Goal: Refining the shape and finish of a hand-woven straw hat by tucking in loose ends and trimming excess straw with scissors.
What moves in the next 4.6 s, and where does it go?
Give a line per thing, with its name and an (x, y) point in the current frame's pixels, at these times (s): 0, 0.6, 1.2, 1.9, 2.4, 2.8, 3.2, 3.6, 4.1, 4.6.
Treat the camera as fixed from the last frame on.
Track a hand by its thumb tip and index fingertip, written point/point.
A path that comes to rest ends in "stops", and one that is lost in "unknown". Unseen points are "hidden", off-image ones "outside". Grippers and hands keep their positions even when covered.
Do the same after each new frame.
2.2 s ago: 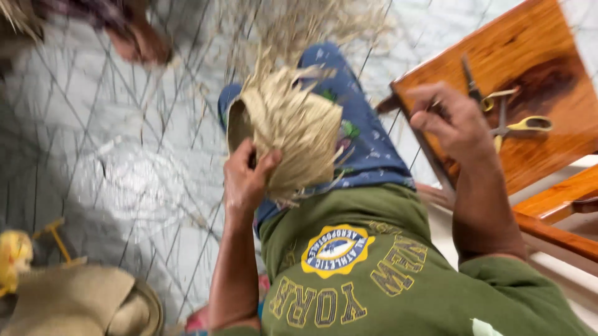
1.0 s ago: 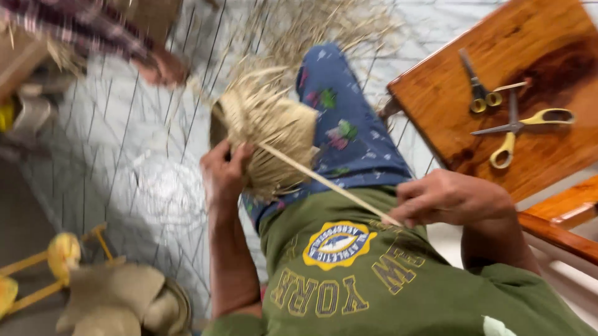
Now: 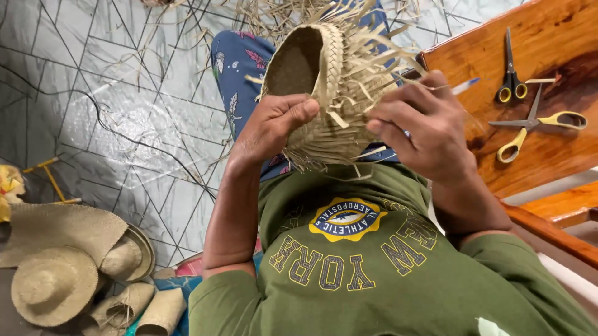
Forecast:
woven straw hat with loose ends: (322, 91) (319, 93) (313, 91) (305, 74) (309, 71) (310, 73) (293, 63) (326, 70) (273, 73) (272, 69)
black-handled scissors: (510, 73) (510, 73) (510, 73) (510, 73) (510, 73) (510, 73) (510, 73) (514, 84) (543, 67) (355, 148)
pen-like weaving tool with blue end: (444, 94) hidden hidden (429, 85) (400, 82) hidden hidden hidden (503, 126) hidden
left hand: (312, 108)/(314, 127) (311, 97)/(309, 109) (311, 113)/(305, 110) (305, 84)/(305, 94) (320, 89)/(320, 82) (306, 83)/(307, 71) (285, 99)/(267, 55) (348, 109)/(342, 90) (256, 86)/(251, 74) (293, 95)/(282, 84)
right hand: (364, 119)/(372, 120) (347, 105)/(364, 107) (346, 99)/(351, 97) (369, 93)/(367, 93) (342, 107)/(331, 101) (448, 66)/(452, 64) (536, 121)/(533, 116) (511, 105)/(512, 101) (526, 85)/(531, 79) (384, 151)/(378, 122)

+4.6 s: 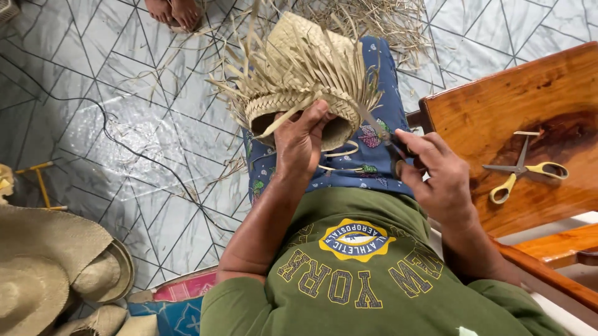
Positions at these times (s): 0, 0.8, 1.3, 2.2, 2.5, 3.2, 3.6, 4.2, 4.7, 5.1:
woven straw hat with loose ends: (306, 82) (313, 67) (317, 61) (315, 66) (324, 66) (321, 64) (321, 65) (323, 64) (328, 60) (315, 86)
black-handled scissors: (388, 142) (376, 139) (376, 139) (386, 134) (389, 135) (383, 138) (383, 140) (385, 138) (406, 135) (526, 104)
pen-like weaving tool with blue end: hidden hidden hidden (467, 150) (452, 152) (454, 158) (464, 157) (474, 148) (467, 143) hidden
left hand: (322, 105)/(312, 96) (340, 109)/(328, 95) (344, 111)/(325, 89) (348, 114)/(334, 94) (347, 109)/(331, 92) (346, 107)/(335, 95) (354, 111)/(343, 101) (354, 114)/(338, 96) (355, 107)/(335, 87) (308, 86)/(303, 71)
right hand: (399, 159)/(398, 132) (392, 161)/(388, 132) (394, 159)/(387, 132) (404, 149)/(397, 125) (400, 153)/(397, 127) (394, 157)/(395, 128) (392, 158)/(393, 132) (391, 153)/(396, 127) (405, 150)/(405, 124) (513, 118)/(522, 106)

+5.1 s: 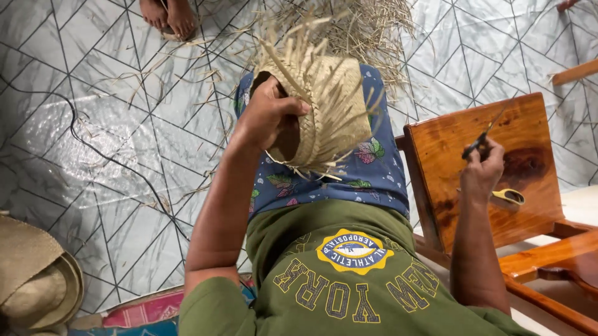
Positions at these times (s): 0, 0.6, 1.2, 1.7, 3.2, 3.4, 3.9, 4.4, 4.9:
woven straw hat with loose ends: (310, 107) (329, 134) (321, 157) (320, 156) (335, 133) (332, 134) (336, 133) (328, 133) (329, 132)
black-handled scissors: (482, 138) (452, 158) (457, 160) stops
pen-like weaving tool with blue end: hidden hidden (398, 187) hidden (425, 153) (420, 155) (411, 157) (403, 159) (402, 163)
left hand: (304, 107)/(299, 93) (327, 110)/(341, 93) (336, 135)/(344, 128) (317, 138)/(333, 118) (316, 144)/(318, 125) (317, 146)/(320, 134) (318, 147)/(322, 156) (311, 151)/(342, 141) (318, 153)/(344, 136)
right hand: (472, 150)/(479, 140) (450, 170)/(459, 165) (367, 187)/(371, 172) (340, 173)/(355, 163) (390, 150)/(381, 129) (374, 158)/(357, 149) (352, 161)/(340, 141) (356, 159)/(357, 154) (362, 155)/(361, 162)

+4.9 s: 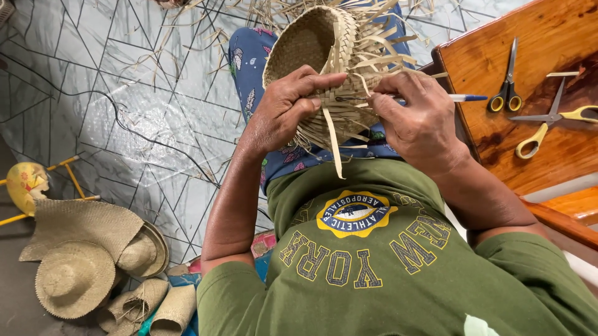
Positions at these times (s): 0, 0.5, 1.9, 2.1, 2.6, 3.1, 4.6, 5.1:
woven straw hat with loose ends: (323, 75) (321, 75) (320, 72) (320, 71) (318, 71) (313, 70) (311, 69) (309, 69)
left hand: (313, 105)/(343, 76) (307, 109)/(346, 85) (330, 139)/(314, 146) (327, 129)/(307, 125) (305, 108)/(305, 125) (313, 112)/(303, 126) (305, 116)/(300, 129) (299, 109)/(299, 129)
right hand: (373, 95)/(373, 104) (366, 98)/(359, 95) (351, 101)/(349, 102) (349, 100)/(347, 98) (344, 100)/(343, 98) (342, 103)/(339, 102) (342, 106)/(337, 103) (342, 105)/(334, 102)

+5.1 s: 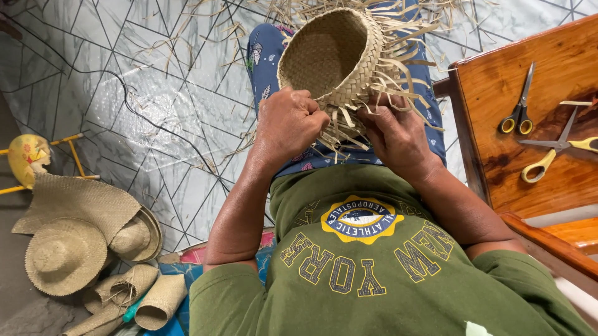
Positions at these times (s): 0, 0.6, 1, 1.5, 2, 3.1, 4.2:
woven straw hat with loose ends: (336, 75) (344, 73) (343, 75) (345, 75) (360, 122) (353, 125) (356, 125)
pen-like weaving tool with blue end: hidden hidden hidden hidden (440, 125) (432, 143) hidden
left hand: (322, 113)/(319, 132) (339, 109)/(319, 116) (337, 107)/(328, 94) (334, 112)/(339, 109) (344, 131)/(344, 120) (351, 142)/(345, 136) (335, 130)/(335, 121)
right hand: (365, 114)/(358, 110) (378, 116)/(372, 104) (378, 112)/(369, 103) (375, 113)/(372, 107) (398, 133)/(387, 124) (401, 138)/(391, 141) (436, 139)/(446, 132)

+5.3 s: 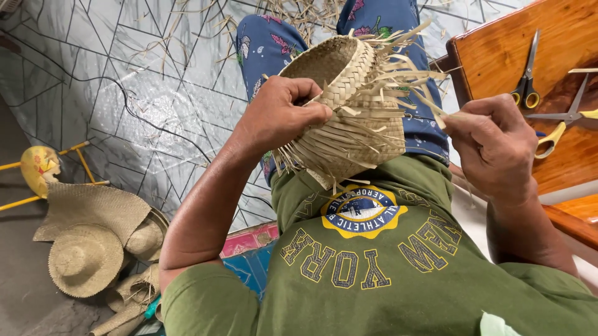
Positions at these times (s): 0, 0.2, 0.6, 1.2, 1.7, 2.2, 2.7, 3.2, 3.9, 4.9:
woven straw hat with loose ends: (338, 110) (339, 108) (338, 102) (337, 103) (333, 103) (334, 102) (338, 97) (336, 96) (341, 99) (345, 107)
pen-like weaving tool with blue end: hidden hidden hidden hidden (420, 106) (401, 109) (430, 111) (458, 112) (457, 110) hidden
left hand: (328, 114)/(320, 118) (323, 108)/(322, 114) (330, 95)/(323, 111) (333, 96)/(317, 107) (328, 83)/(334, 102) (339, 85)/(329, 102) (334, 109)/(329, 93) (347, 108)/(326, 109) (345, 91)/(331, 112) (338, 84)/(333, 104)
right hand: (449, 122)/(448, 115) (439, 121)/(435, 106) (430, 130)/(428, 116) (452, 138)/(457, 138) (361, 106)/(359, 91) (343, 168)/(344, 172) (420, 119)/(413, 88) (403, 110)/(401, 102) (397, 108)/(391, 107) (374, 107)/(376, 111)

